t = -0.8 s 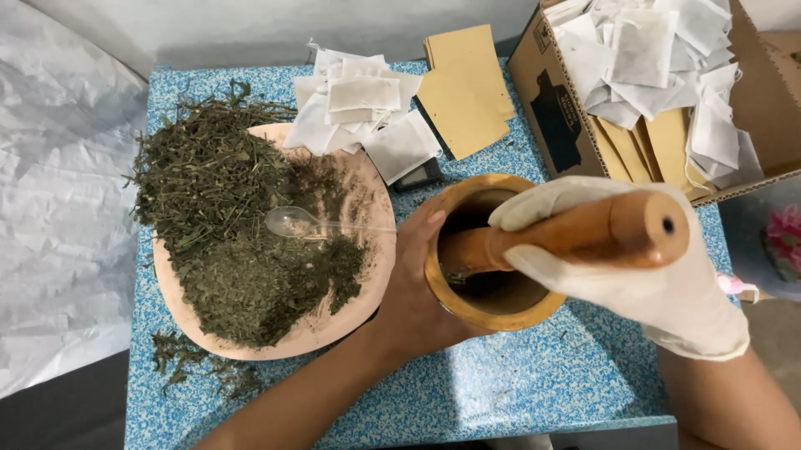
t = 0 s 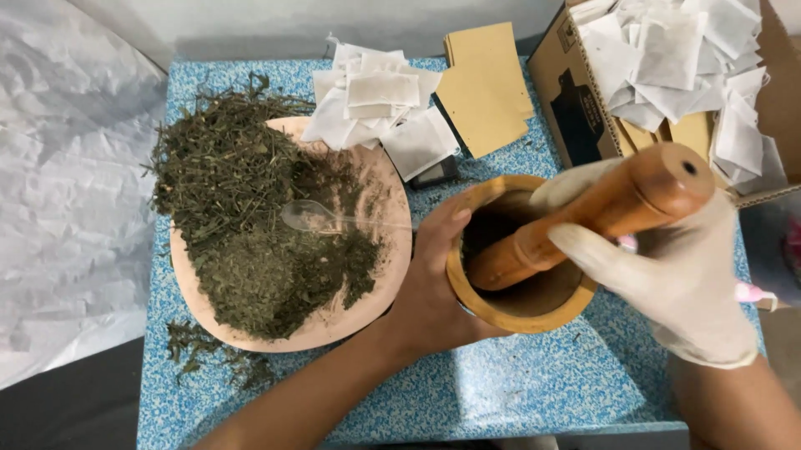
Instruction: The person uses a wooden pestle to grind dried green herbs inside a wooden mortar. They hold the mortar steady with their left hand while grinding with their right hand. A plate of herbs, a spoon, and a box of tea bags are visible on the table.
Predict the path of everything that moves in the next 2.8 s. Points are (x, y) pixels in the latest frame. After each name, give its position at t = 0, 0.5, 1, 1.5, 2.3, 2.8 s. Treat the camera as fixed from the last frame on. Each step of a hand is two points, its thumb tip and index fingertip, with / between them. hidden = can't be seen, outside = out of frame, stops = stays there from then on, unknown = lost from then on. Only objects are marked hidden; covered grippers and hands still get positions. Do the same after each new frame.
wooden pestle: (595, 215) (612, 257) (607, 267) (621, 276) (626, 284) (622, 285)
right hand: (555, 229)/(556, 207) (713, 229)/(709, 266) (678, 302)/(673, 331) (625, 320)/(694, 313) (615, 331)/(672, 313) (640, 380)/(613, 329)

